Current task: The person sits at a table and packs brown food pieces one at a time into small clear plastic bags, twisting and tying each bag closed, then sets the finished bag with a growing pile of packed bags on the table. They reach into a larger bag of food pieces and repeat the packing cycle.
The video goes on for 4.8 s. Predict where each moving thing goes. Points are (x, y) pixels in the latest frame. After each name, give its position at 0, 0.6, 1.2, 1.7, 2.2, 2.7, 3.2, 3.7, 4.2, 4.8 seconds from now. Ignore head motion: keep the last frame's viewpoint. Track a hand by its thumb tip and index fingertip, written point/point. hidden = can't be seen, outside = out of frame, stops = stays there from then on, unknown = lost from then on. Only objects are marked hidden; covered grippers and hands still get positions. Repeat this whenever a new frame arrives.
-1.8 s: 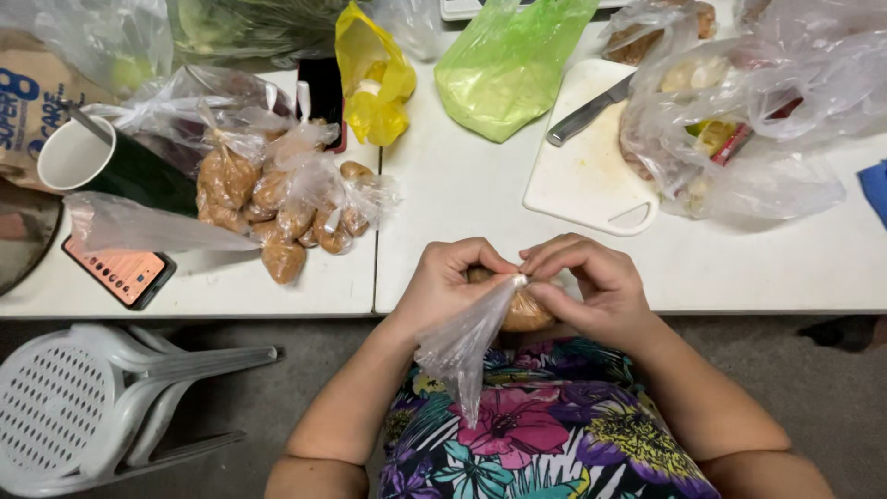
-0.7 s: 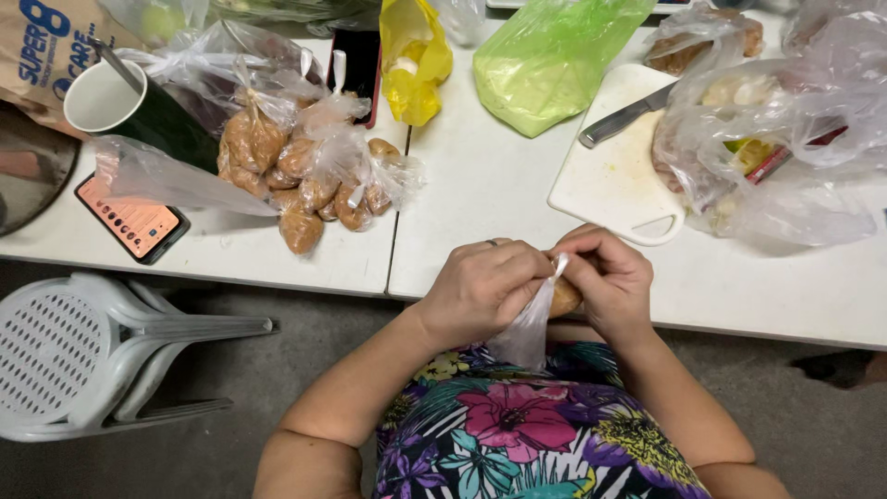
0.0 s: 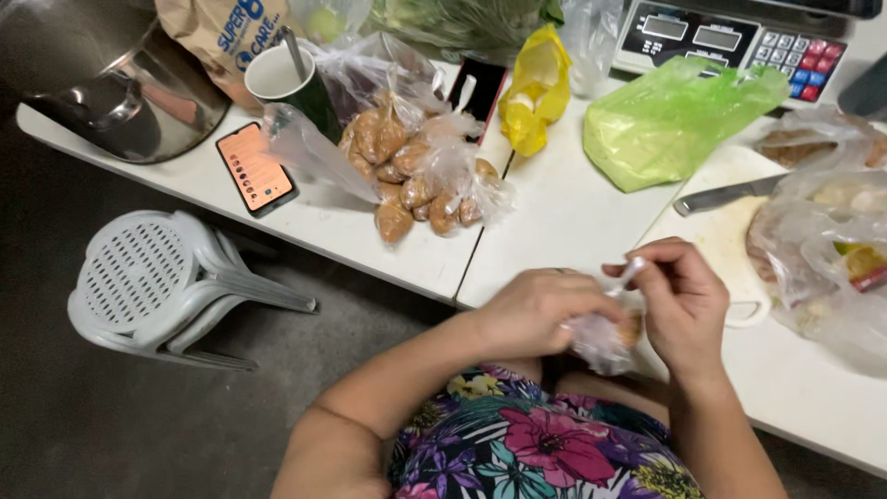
small clear bag of brown food: (613, 330) (374, 94) (368, 107) stops
small clear bag of brown food: (848, 141) (848, 141) (862, 157) (844, 202) (664, 318) (658, 317) (643, 329) (639, 337) (657, 348) (655, 340)
left hand: (575, 326)/(614, 315) (388, 123)/(397, 88) (547, 225)/(570, 222) (551, 223)/(570, 223) (629, 361)/(645, 261) (623, 326)/(656, 288) (628, 344)/(639, 291) (636, 342)/(647, 320) (631, 343)/(646, 326) (620, 342)/(650, 335)
right hand: (642, 261)/(639, 257) (779, 295)/(781, 280) (866, 72)/(872, 76) outside (692, 372)/(730, 261) (736, 331)/(733, 314) (614, 359)/(642, 297) (656, 382)/(758, 284) (705, 351)/(683, 381) (744, 480)/(784, 465)

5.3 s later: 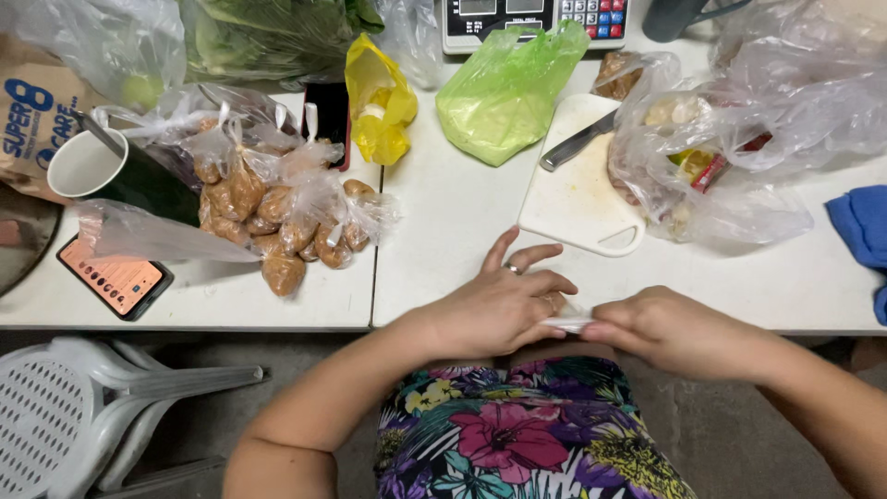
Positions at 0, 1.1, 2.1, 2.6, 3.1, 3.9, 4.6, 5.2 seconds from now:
small clear bag of brown food: (554, 312) (477, 229) (533, 309) (521, 324) (506, 318) (510, 334) (538, 317) (547, 311)
left hand: (552, 333)/(554, 319) (483, 221)/(476, 211) (530, 314)/(529, 304) (516, 294)/(515, 286) (506, 294)/(499, 290) (517, 309)/(511, 302) (515, 299)/(512, 291) (527, 302)/(529, 276)
right hand: (598, 335)/(623, 341) (569, 281)/(564, 293) (541, 314)/(568, 281) (530, 306)/(554, 287) (528, 299)/(552, 261) (531, 306)/(553, 276) (534, 279)/(531, 271) (560, 250)/(556, 240)

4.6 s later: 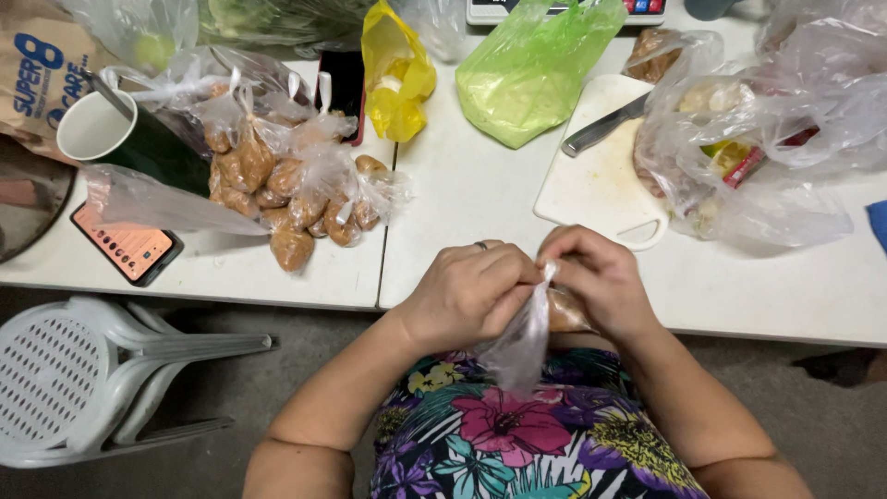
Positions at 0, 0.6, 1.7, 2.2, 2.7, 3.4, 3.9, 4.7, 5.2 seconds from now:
small clear bag of brown food: (552, 308) (561, 303) (229, 137) stops
small clear bag of brown food: (656, 54) (656, 54) (656, 54) (665, 55) (698, 85) (541, 259) (530, 303) (499, 292) (485, 264)
left hand: (529, 289)/(527, 281) (542, 293)/(546, 267) (338, 160)/(348, 126) (462, 190)/(477, 181) (463, 189)/(474, 181) (504, 203)/(505, 209) (530, 258)/(524, 206) (499, 270)/(502, 251) (494, 276)/(506, 230)
right hand: (550, 268)/(547, 260) (580, 240)/(577, 230) (668, 152)/(673, 127) (705, 28)/(708, 23) outside (621, 285)/(681, 153) (519, 330)/(528, 251) (498, 288)/(493, 248) (488, 271)/(477, 234)

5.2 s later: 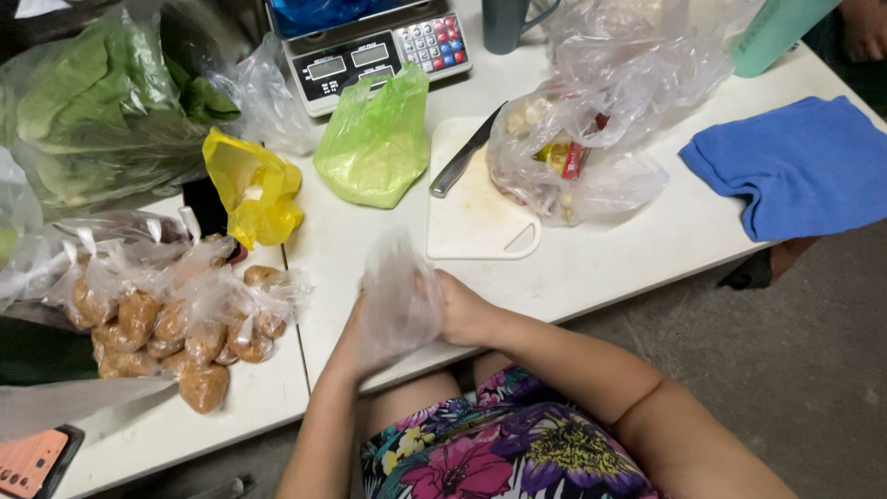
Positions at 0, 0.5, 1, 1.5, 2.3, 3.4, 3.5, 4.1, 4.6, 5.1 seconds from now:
small clear bag of brown food: (399, 313) (424, 306) (428, 309) (413, 317) (425, 299) (454, 321) (454, 322) (408, 298) (504, 317) (439, 305)
left hand: (417, 320)/(409, 275) (412, 310)/(414, 280) (438, 344)/(433, 279) (439, 323)/(423, 275) (434, 306)/(437, 290) (453, 310)/(444, 298) (459, 311)/(447, 301) (435, 329)/(434, 324) (494, 310)/(497, 295) (447, 304)/(445, 290)
right hand: (398, 321)/(377, 291) (476, 332)/(441, 249) (417, 318)/(405, 334) (434, 350)/(413, 270) (541, 234)/(532, 272) (449, 357)/(471, 320) (450, 352)/(464, 335) (560, 268)/(582, 297) (439, 267)/(441, 260) (536, 244)/(535, 276)

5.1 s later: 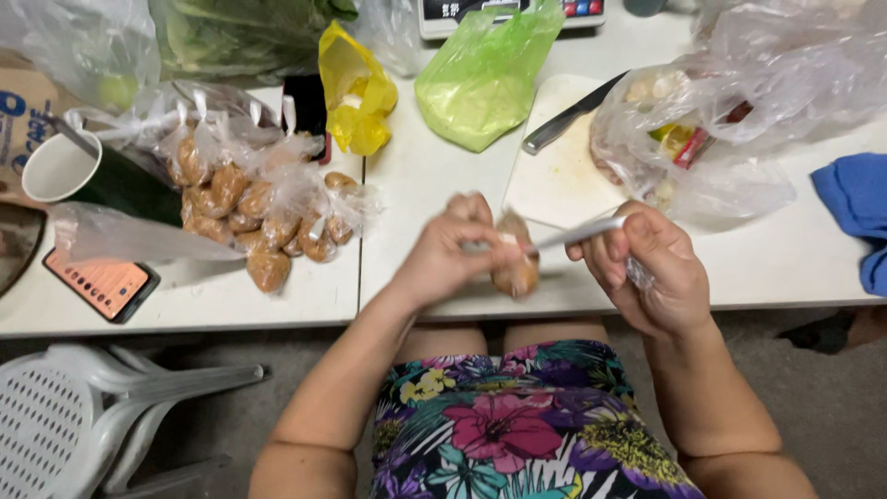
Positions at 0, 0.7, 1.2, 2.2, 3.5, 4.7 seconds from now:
small clear bag of brown food: (514, 258) (518, 309) (506, 328) (522, 291) (520, 262) (504, 284)
left hand: (515, 262)/(516, 248) (521, 313)/(526, 301) (519, 331)/(522, 318) (534, 330)/(527, 307) (522, 282)/(526, 249) (518, 311)/(504, 304)
right hand: (637, 224)/(623, 257) (538, 307)/(547, 268) (528, 304)/(528, 299) (508, 249)/(489, 251) (509, 263)/(504, 279) (629, 310)/(660, 318)

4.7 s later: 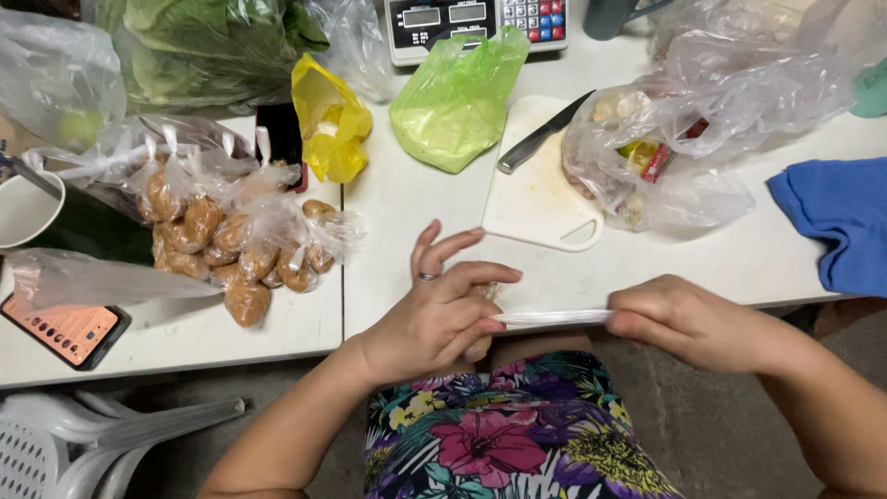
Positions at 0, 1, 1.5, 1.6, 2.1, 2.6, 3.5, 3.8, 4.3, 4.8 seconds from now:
small clear bag of brown food: (485, 305) (483, 273) (490, 321) (487, 321) (493, 314) (495, 317) (459, 332) (470, 338) (485, 315) (486, 316)
left hand: (500, 332)/(486, 326) (484, 278)/(481, 272) (497, 319)/(494, 312) (494, 324)/(491, 314) (487, 332)/(488, 317) (486, 318)/(490, 307) (459, 313)/(453, 312) (472, 315)/(465, 314) (462, 308)/(461, 300) (463, 310)/(461, 302)
right hand: (606, 324)/(636, 329) (581, 250)/(571, 280) (508, 313)/(516, 277) (508, 323)/(519, 286) (502, 325)/(516, 293) (498, 312)/(512, 292) (482, 314)/(490, 284) (490, 321)/(502, 285) (487, 285)/(486, 269) (496, 276)/(494, 272)

